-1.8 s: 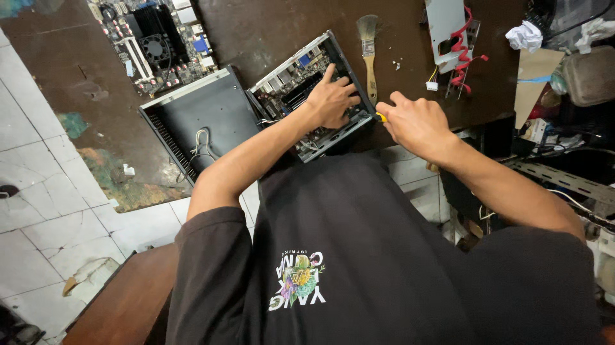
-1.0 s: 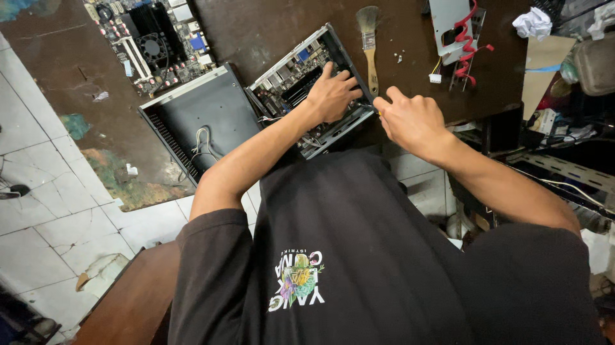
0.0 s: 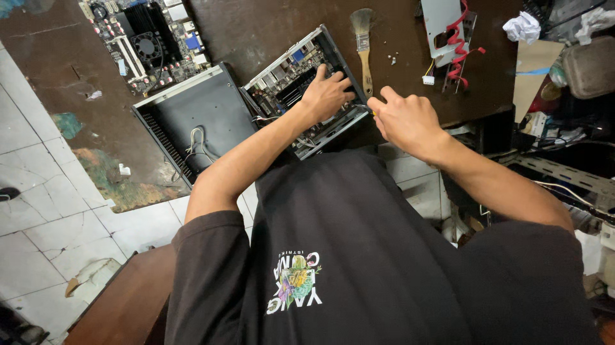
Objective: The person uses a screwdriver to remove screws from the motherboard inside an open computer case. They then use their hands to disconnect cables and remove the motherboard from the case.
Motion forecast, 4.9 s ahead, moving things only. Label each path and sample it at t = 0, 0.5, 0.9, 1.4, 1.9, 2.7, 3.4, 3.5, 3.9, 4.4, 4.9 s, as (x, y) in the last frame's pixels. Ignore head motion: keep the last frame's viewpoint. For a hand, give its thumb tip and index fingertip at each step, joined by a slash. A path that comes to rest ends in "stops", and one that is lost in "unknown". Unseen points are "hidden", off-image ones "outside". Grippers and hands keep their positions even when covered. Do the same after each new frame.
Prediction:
right hand: (377, 114)/(381, 110) (377, 122)/(377, 113) (375, 122)/(376, 114) (371, 121)/(372, 113) (366, 119)/(371, 116) (374, 119)/(354, 108) (363, 110)/(369, 113) (364, 113)/(364, 112) (377, 110)/(374, 114) (363, 119)/(362, 116) (365, 116)/(370, 108)

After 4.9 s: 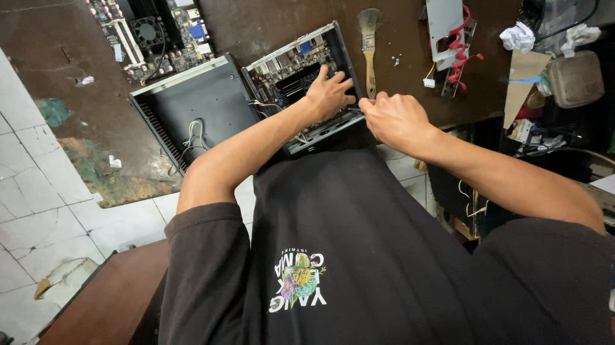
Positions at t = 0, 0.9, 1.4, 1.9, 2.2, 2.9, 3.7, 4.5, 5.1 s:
yellow and black screwdriver: hidden (377, 111) (381, 115) (387, 111) (360, 87) (337, 62) (339, 72) (337, 71) (314, 80)
left hand: (342, 105)/(346, 103) (341, 102)/(346, 102) (348, 113)/(348, 108) (342, 102)/(341, 104) (318, 98)/(322, 90) (288, 87)/(283, 81) (291, 91)/(291, 84) (298, 101)/(275, 89) (289, 147)/(270, 92)
right hand: (370, 115)/(376, 107) (387, 120)/(384, 108) (389, 126)/(387, 114) (393, 121)/(393, 108) (371, 98)/(365, 79) (346, 69)/(344, 56) (355, 76)/(348, 75) (356, 72)/(351, 76) (334, 78)/(328, 80)

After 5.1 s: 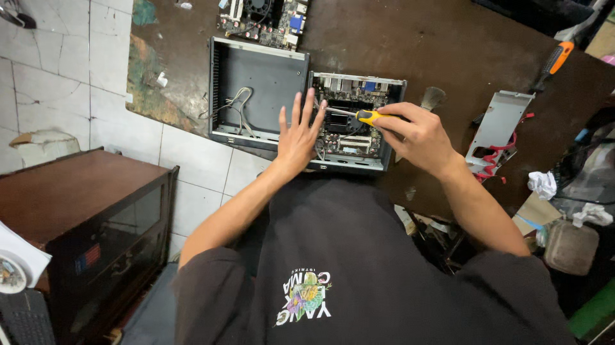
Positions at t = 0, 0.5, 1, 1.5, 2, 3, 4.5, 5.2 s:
yellow and black screwdriver: (366, 116) (378, 104) (374, 101) (368, 97) (372, 103) (380, 101) (384, 68) (418, 83)
open computer case with motherboard: (354, 123) (354, 123) (354, 123) (354, 123) (354, 123) (354, 123) (351, 117) (367, 112)
left hand: (311, 155)/(325, 103) (315, 120)/(312, 117) (308, 148)/(308, 117) (307, 122)/(306, 112) (310, 117)/(308, 111) (305, 116)/(304, 108) (325, 157)/(308, 159) (337, 138)/(303, 107)
right hand: (382, 125)/(377, 124) (392, 114)/(388, 113) (388, 111)/(385, 106) (381, 106)/(376, 100) (383, 113)/(376, 104) (388, 109)/(392, 97) (384, 79)/(393, 60) (416, 91)/(424, 75)

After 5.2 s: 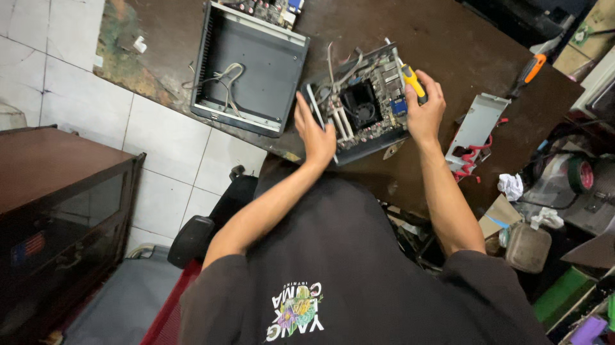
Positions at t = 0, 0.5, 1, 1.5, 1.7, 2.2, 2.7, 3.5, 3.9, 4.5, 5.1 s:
yellow and black screwdriver: (410, 80) (420, 85) (450, 105) (433, 85) (427, 86) (426, 84) (423, 81) stops
left hand: (327, 128)/(296, 92) (358, 127)/(335, 91) (358, 121)/(330, 86) (362, 120)/(335, 85) (363, 118)/(334, 83) (361, 113)/(339, 85) (358, 112)/(341, 86) (359, 114)/(343, 86) (357, 114)/(343, 85) (357, 114)/(344, 86) (360, 118)/(338, 87)
right hand: (408, 87)/(417, 72) (417, 98)/(427, 82) (447, 110)/(468, 101) (448, 91)/(457, 68) (427, 84)/(449, 69) (430, 81)/(450, 67) (425, 79)/(447, 63) (422, 78)/(441, 61) (428, 81)/(448, 64) (417, 81)/(442, 64) (421, 82)/(441, 65)

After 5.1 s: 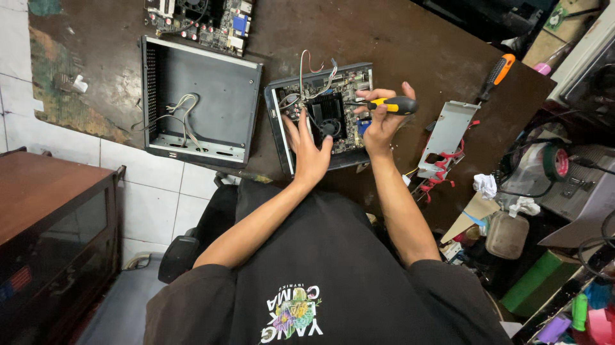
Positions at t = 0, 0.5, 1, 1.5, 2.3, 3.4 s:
yellow and black screwdriver: (384, 103) (387, 111) (409, 121) (414, 124) (430, 127) (435, 134)
left hand: (330, 138)/(303, 108) (334, 153)/(326, 127) (347, 116)/(348, 109) (349, 102)/(351, 99) (362, 116)/(364, 106) (365, 116)/(371, 109)
right hand: (386, 105)/(407, 84) (389, 113)/(409, 91) (415, 125)/(438, 102) (420, 127)/(441, 105) (451, 135)/(470, 108) (452, 146)/(476, 114)

